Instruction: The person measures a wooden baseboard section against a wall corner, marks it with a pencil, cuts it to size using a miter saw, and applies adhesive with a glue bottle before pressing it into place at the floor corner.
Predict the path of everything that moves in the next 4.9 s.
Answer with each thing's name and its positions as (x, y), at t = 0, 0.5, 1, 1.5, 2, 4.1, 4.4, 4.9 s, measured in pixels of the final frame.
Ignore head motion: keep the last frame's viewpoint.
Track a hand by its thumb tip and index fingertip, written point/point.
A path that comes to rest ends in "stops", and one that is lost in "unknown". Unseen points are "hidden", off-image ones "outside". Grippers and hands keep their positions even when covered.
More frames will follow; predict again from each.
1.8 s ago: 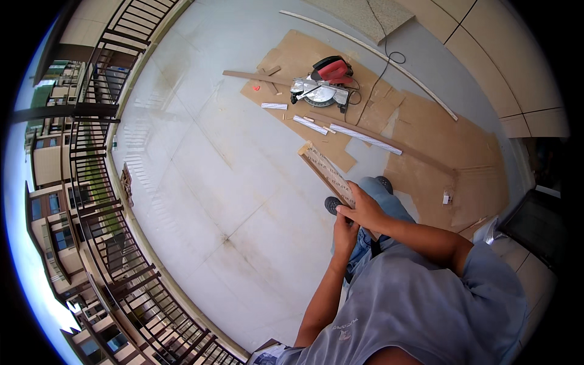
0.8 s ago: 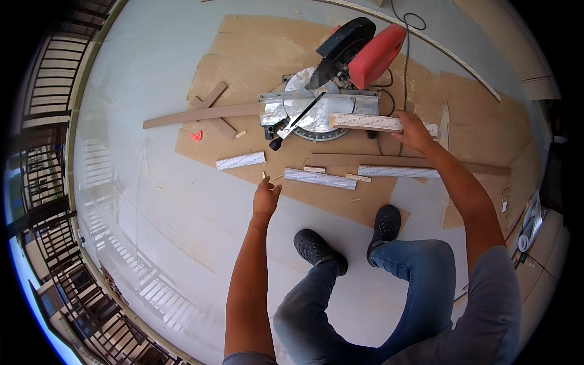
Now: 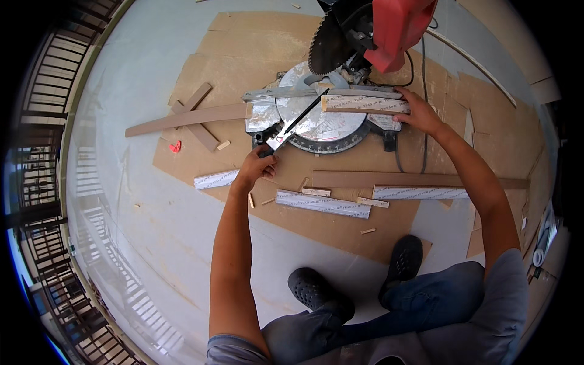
short brown baseboard piece with printed white backing: (367, 104) (364, 106) (364, 105) (368, 105) (367, 105) (311, 179) (252, 147) (271, 117)
red and silver miter saw: (328, 84) (325, 82) (321, 81) (324, 80) (346, 78) (319, 79) (319, 79) (327, 73)
left hand: (276, 158)/(273, 154) (303, 170)/(294, 168) (328, 177)/(307, 170) (296, 174)/(284, 163) unknown
right hand: (397, 120)/(397, 90) (394, 117)/(395, 91) (391, 115)/(393, 89) (399, 117)/(399, 91) (397, 116)/(399, 100) (309, 213)/(304, 219) (425, 110)/(418, 111) outside

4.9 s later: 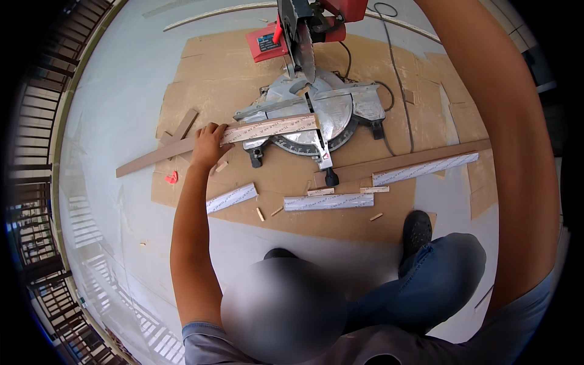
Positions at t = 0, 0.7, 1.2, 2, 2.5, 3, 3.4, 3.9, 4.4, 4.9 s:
short brown baseboard piece with printed white backing: (262, 130) (258, 141) (270, 121) stops
red and silver miter saw: (307, 78) (317, 86) (320, 88) (314, 101) stops
long brown baseboard strip: (169, 151) (166, 162) (177, 179) stops
left hand: (229, 144)/(225, 125) (214, 164)/(218, 142) (239, 144)/(234, 124) (247, 136)/(233, 121) stops
right hand: outside outside outside (359, 56)/(367, 38) (360, 70)/(367, 51) unknown

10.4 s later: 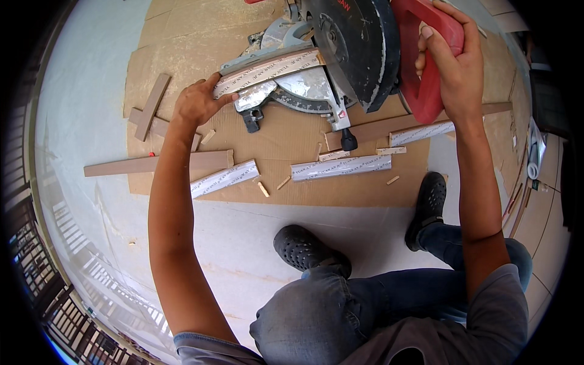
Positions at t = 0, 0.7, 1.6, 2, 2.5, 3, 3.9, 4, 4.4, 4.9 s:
short brown baseboard piece with printed white backing: (264, 72) (265, 71) (267, 72) (268, 71) (268, 70) (270, 70) (186, 201) (152, 221) hidden hidden
red and silver miter saw: (328, 52) (327, 52) (325, 53) (325, 53) (324, 53) (336, 42) (329, 18) (319, 16) outside outside
left hand: (237, 95)/(218, 78) (239, 94)/(218, 79) (242, 93)/(219, 79) (244, 92)/(219, 81) (246, 92)/(220, 81) (241, 95)/(219, 81) (167, 255)/(127, 235) (144, 279)/(99, 256) unknown
right hand: (429, 27)/(437, 8) (430, 28)/(439, 9) (428, 26)/(439, 7) (429, 25)/(440, 7) (429, 25)/(439, 6) outside unknown

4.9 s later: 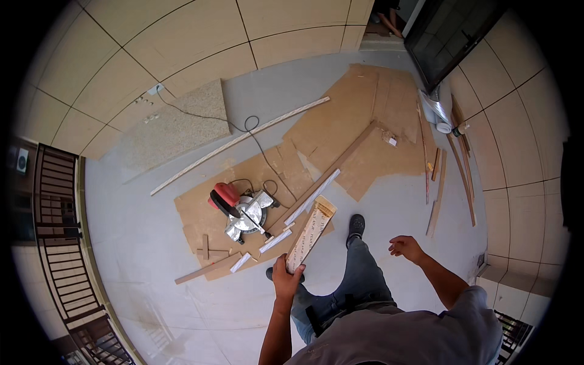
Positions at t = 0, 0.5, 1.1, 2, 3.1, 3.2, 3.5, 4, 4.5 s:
short brown baseboard piece with printed white backing: (308, 237) (456, 157) (466, 99) (453, 32) outside outside outside outside outside
left hand: (306, 266)/(288, 255) (433, 193)/(421, 184) (451, 115)/(449, 110) (450, 38)/(447, 35) outside outside outside outside outside
right hand: (395, 242)/(392, 240) (481, 140)/(476, 133) (481, 90)/(478, 89) (458, 30)/(458, 30) (422, 26)/(421, 28) (421, 24)/(420, 25) stops

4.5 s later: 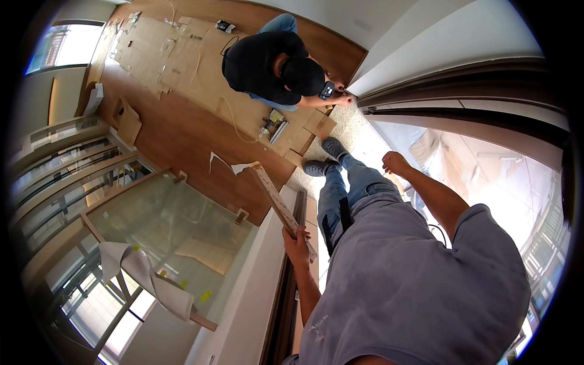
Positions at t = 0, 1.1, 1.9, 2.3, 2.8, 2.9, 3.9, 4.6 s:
short brown baseboard piece with printed white backing: (282, 210) (212, 193) (208, 206) (187, 189) (110, 118) (100, 111) (83, 40) (77, 34)
left hand: (300, 227)/(296, 225) (225, 198)/(222, 195) (222, 212)/(219, 210) (197, 194)/(196, 193) (113, 126)/(116, 125) (101, 119)/(106, 117) (83, 50)/(80, 51) (64, 42)/(64, 41)
right hand: (383, 160)/(381, 161) (373, 175)/(372, 176) (330, 133)/(330, 138) (312, 134)/(312, 140) (202, 85)/(205, 87) (188, 77)/(191, 78) (80, 46)/(82, 44) (77, 34)/(78, 33)

